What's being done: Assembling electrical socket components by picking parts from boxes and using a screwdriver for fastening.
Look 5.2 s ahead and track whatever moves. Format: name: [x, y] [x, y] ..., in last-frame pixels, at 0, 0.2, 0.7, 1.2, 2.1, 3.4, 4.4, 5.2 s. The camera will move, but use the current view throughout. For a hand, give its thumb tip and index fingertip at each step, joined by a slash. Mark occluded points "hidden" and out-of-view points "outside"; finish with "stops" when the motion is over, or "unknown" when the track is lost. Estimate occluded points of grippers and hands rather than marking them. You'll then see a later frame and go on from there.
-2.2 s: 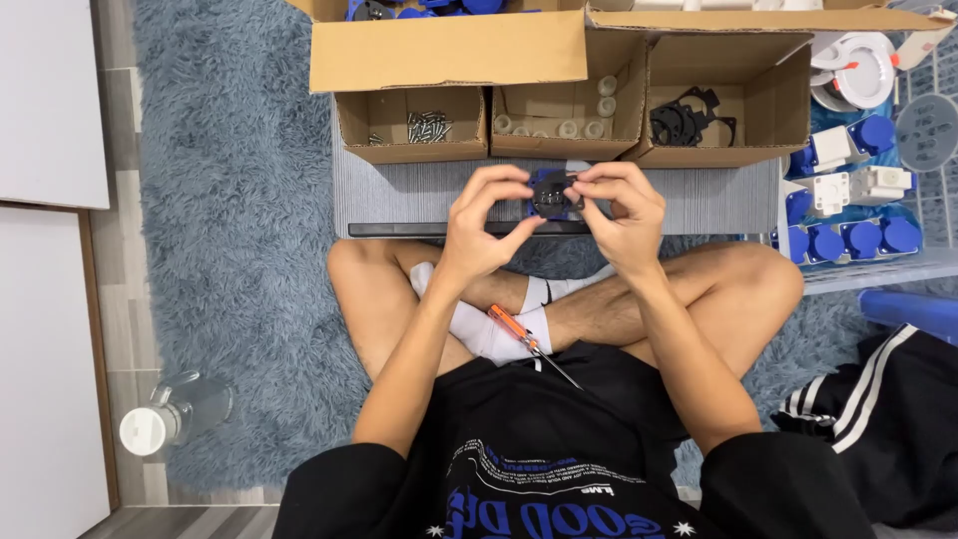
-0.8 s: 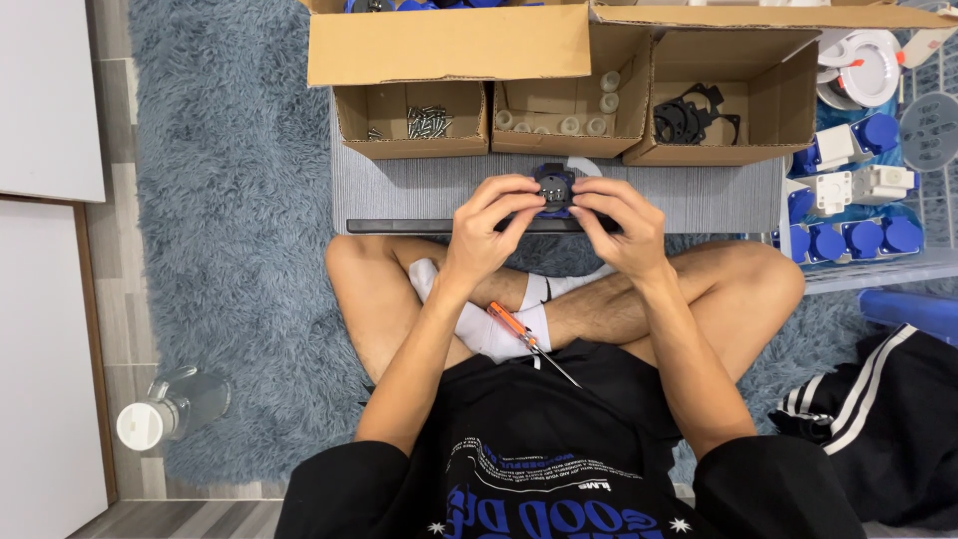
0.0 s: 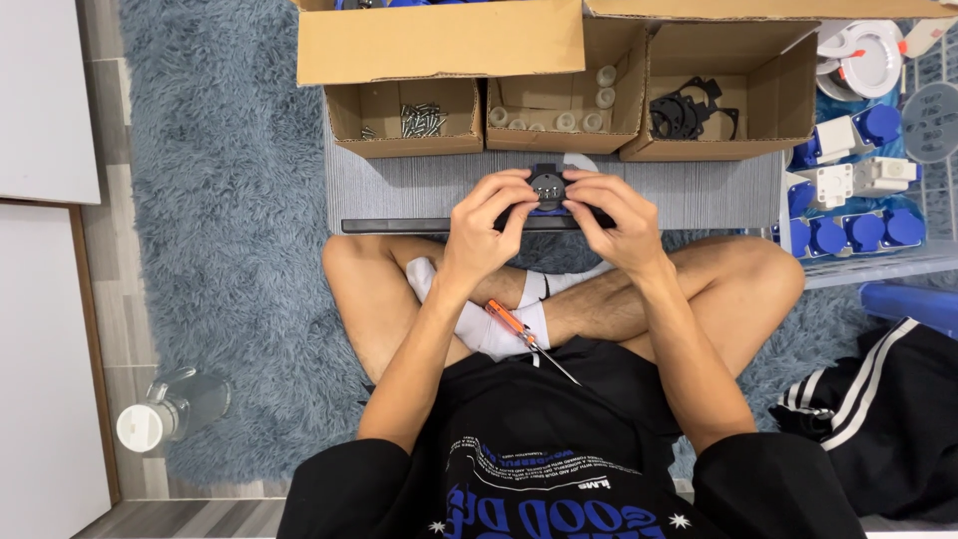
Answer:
blue lidded socket cover: [549, 190] [550, 189] [548, 190] [547, 192] [550, 193] [525, 195] [507, 220] [519, 191]
black rubber gasket: [549, 190] [550, 189] [548, 192] [547, 195] [550, 197] [529, 195] [508, 220] hidden
white socket housing: hidden hidden hidden hidden hidden outside [697, 204] [556, 192]
left hand: [534, 194]/[537, 199] [535, 198]/[537, 202] [530, 205]/[527, 208] [526, 211]/[531, 218] [544, 215]/[545, 169] [531, 218]/[517, 181] [501, 236]/[498, 183] [546, 224]/[513, 160]
right hand: [568, 197]/[565, 195] [566, 196]/[564, 194] [564, 204]/[560, 204] [564, 207]/[562, 210] [579, 193]/[577, 190] outside [678, 250]/[682, 161] [548, 216]/[559, 161]

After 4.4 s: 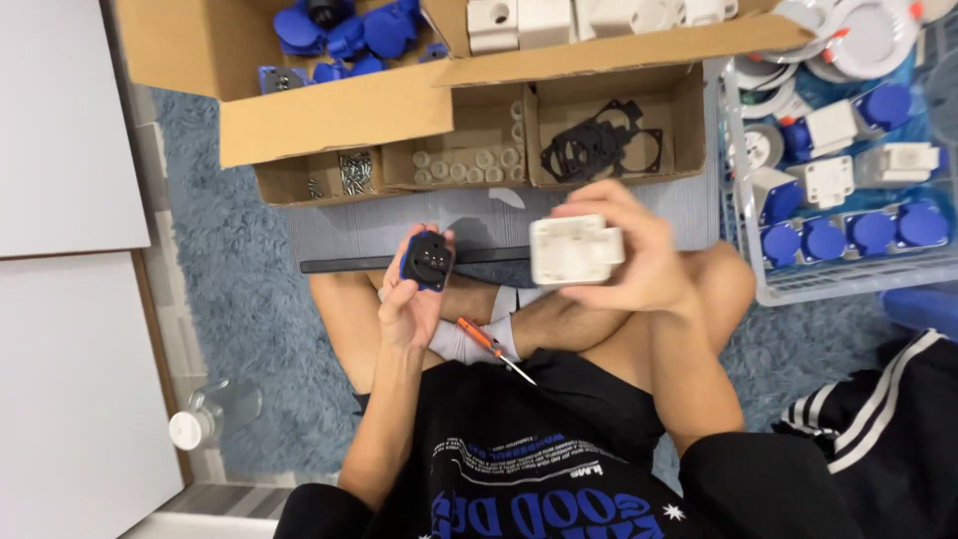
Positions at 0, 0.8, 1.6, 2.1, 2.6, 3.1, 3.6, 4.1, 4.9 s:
blue lidded socket cover: [427, 260] [414, 243] [445, 231] [450, 227] [451, 224] [459, 228] [456, 225] [452, 226] [441, 228]
white socket housing: [575, 250] [461, 235] hidden hidden hidden [484, 228] [471, 232] [453, 235] [441, 238]
left hand: [416, 279]/[421, 224] [444, 271]/[404, 216] [429, 253]/[418, 205] [440, 250]/[419, 203] [451, 248]/[435, 199] [468, 252]/[456, 202] [454, 236]/[458, 199] [456, 243]/[449, 206] [447, 240]/[449, 206]
right hand: [558, 297]/[557, 207] [461, 256]/[456, 209] [456, 252]/[474, 198] [453, 256]/[478, 195] [455, 246]/[467, 196] [470, 250]/[467, 198] [463, 251]/[466, 198] [461, 248]/[460, 198] [413, 187]/[426, 151]

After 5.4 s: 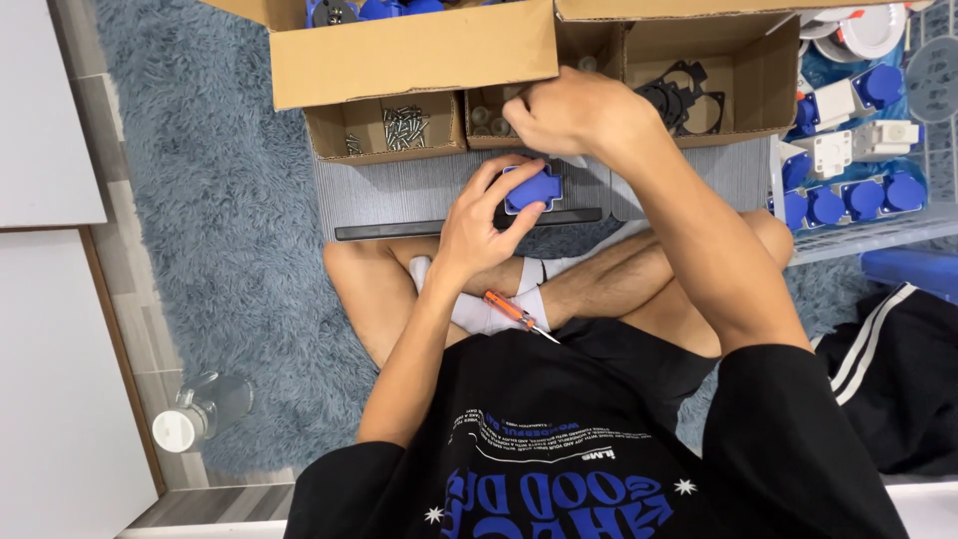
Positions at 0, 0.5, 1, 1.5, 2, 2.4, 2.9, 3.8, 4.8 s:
blue lidded socket cover: [531, 189] [532, 191] [530, 193] [519, 201] [523, 206] [524, 212] [544, 248] [541, 269] [538, 271]
white socket housing: [531, 196] [532, 195] [527, 195] [534, 189] [537, 189] [539, 189] [549, 212] [549, 232] [539, 236]
small white rubber grommet: hidden hidden [624, 185] [587, 206] [564, 200] [564, 204] hidden hidden hidden
left hand: [538, 204]/[541, 165] [546, 214]/[541, 164] [532, 213]/[539, 165] [534, 217]/[528, 170] [535, 222]/[529, 179] [534, 224]/[532, 186] [535, 235]/[564, 239] [534, 257]/[559, 256] [553, 283]/[533, 223]
right hand: [517, 101]/[548, 139] [542, 113]/[566, 124] [611, 200]/[612, 169] [582, 214]/[586, 193] [564, 209]/[568, 192] [566, 209]/[564, 195] [587, 209]/[578, 219] [569, 290]/[557, 208] [553, 282]/[556, 216]

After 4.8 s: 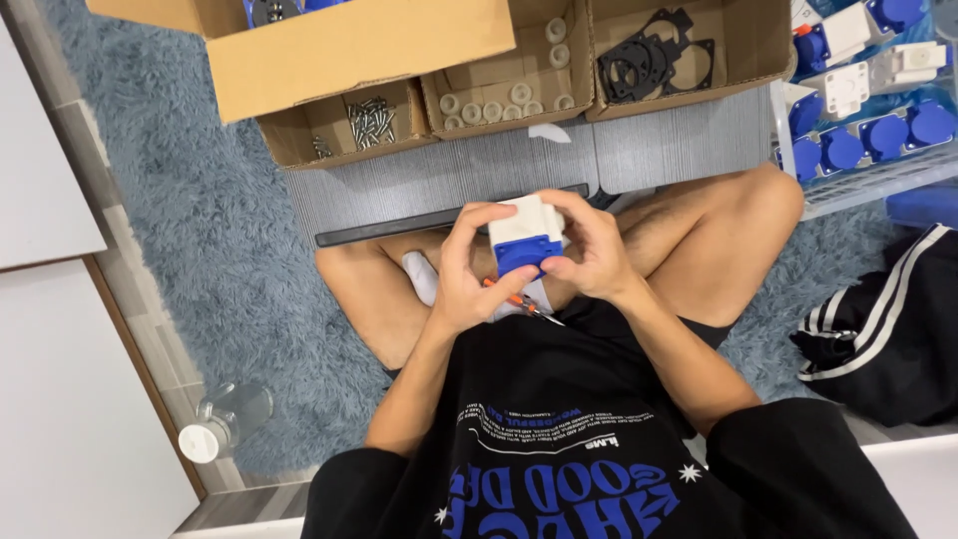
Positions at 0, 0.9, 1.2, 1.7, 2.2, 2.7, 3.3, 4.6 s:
blue lidded socket cover: [527, 256] [501, 170] stops
white socket housing: [524, 220] [498, 167] stops
orange-handled screwdriver: [522, 301] [503, 284] [546, 300] [611, 192] [430, 124] [435, 122] [640, 192] [682, 186]
small metal screw: hidden hidden hidden hidden hidden hidden [427, 164] [488, 215]
left hand: [538, 271]/[511, 209] [507, 176]/[470, 144] [503, 177]/[478, 149] [508, 191]/[472, 147] [517, 199]/[471, 148] [517, 202]/[473, 150] [422, 206]/[414, 176] [488, 209]/[496, 203]
right hand: [541, 268]/[539, 197] [509, 302]/[508, 281] [537, 324]/[538, 307] [650, 202]/[712, 163] [429, 139]/[443, 112] [438, 133]/[449, 100] [700, 205]/[749, 176] [712, 179]/[853, 106]

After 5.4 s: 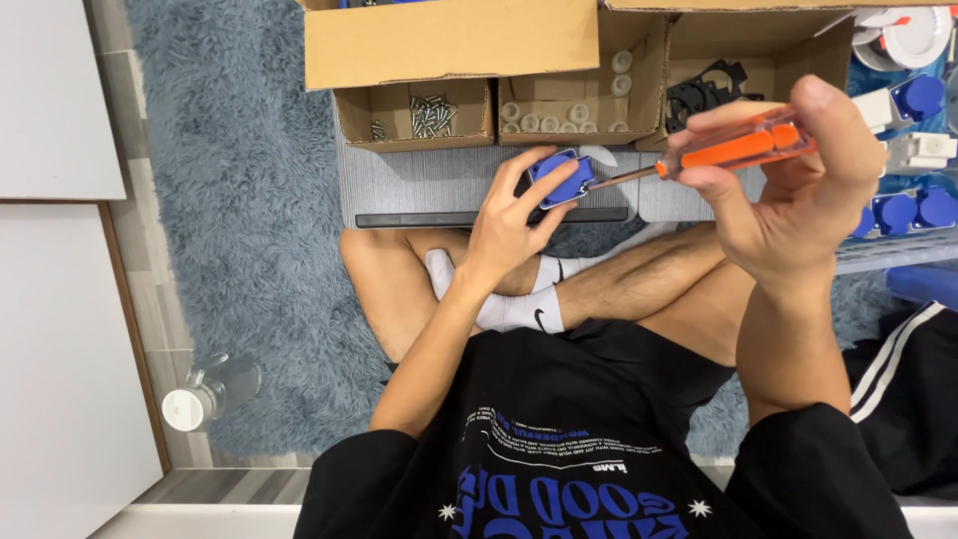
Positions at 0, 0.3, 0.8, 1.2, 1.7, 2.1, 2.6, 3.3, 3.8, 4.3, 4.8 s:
orange-handled screwdriver: [692, 157] [671, 153] [662, 175] [651, 187] [656, 177] [658, 181] [659, 181] [652, 186] [655, 183] [659, 189] [651, 184]
right hand: [687, 169]/[803, 97] [666, 175]/[756, 81] [595, 199]/[689, 105] [659, 204]/[681, 139] [598, 187]/[676, 113] [671, 193]/[677, 123] [597, 213]/[686, 111] [603, 212]/[674, 127] [660, 206]/[686, 125] [585, 218]/[684, 121] [632, 210]/[671, 138]

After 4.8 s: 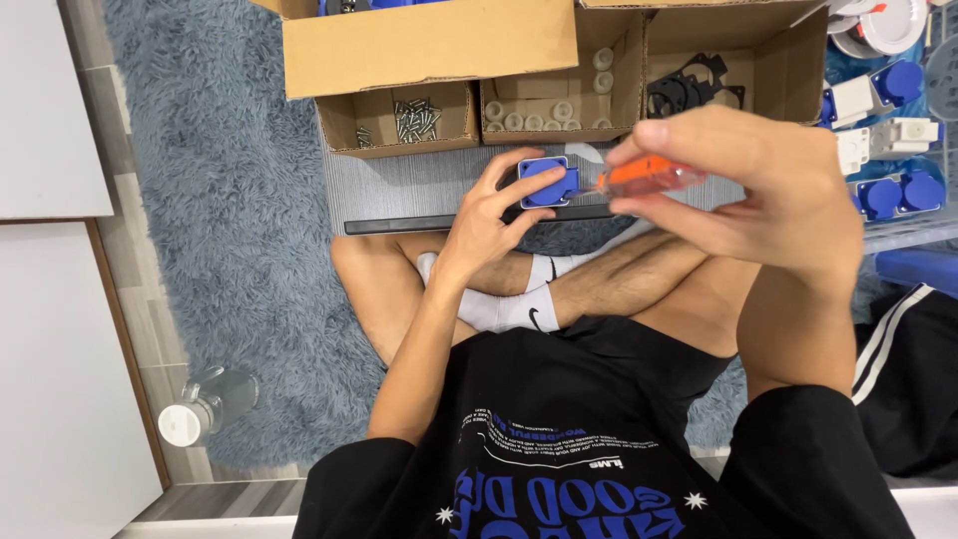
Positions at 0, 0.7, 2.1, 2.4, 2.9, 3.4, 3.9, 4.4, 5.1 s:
orange-handled screwdriver: [629, 178] [628, 179] [625, 184] [623, 193] [616, 181] [549, 125] [487, 112] [539, 125] [645, 138]
small metal screw: hidden hidden hidden hidden hidden hidden hidden [432, 110] [444, 127]
right hand: [613, 205]/[644, 131] [640, 193]/[645, 119] [597, 216]/[628, 134] [629, 209]/[630, 157] [587, 186]/[649, 135] [581, 142]/[649, 114] [499, 125]/[515, 93] [558, 135]/[598, 106] [690, 141]/[750, 129]

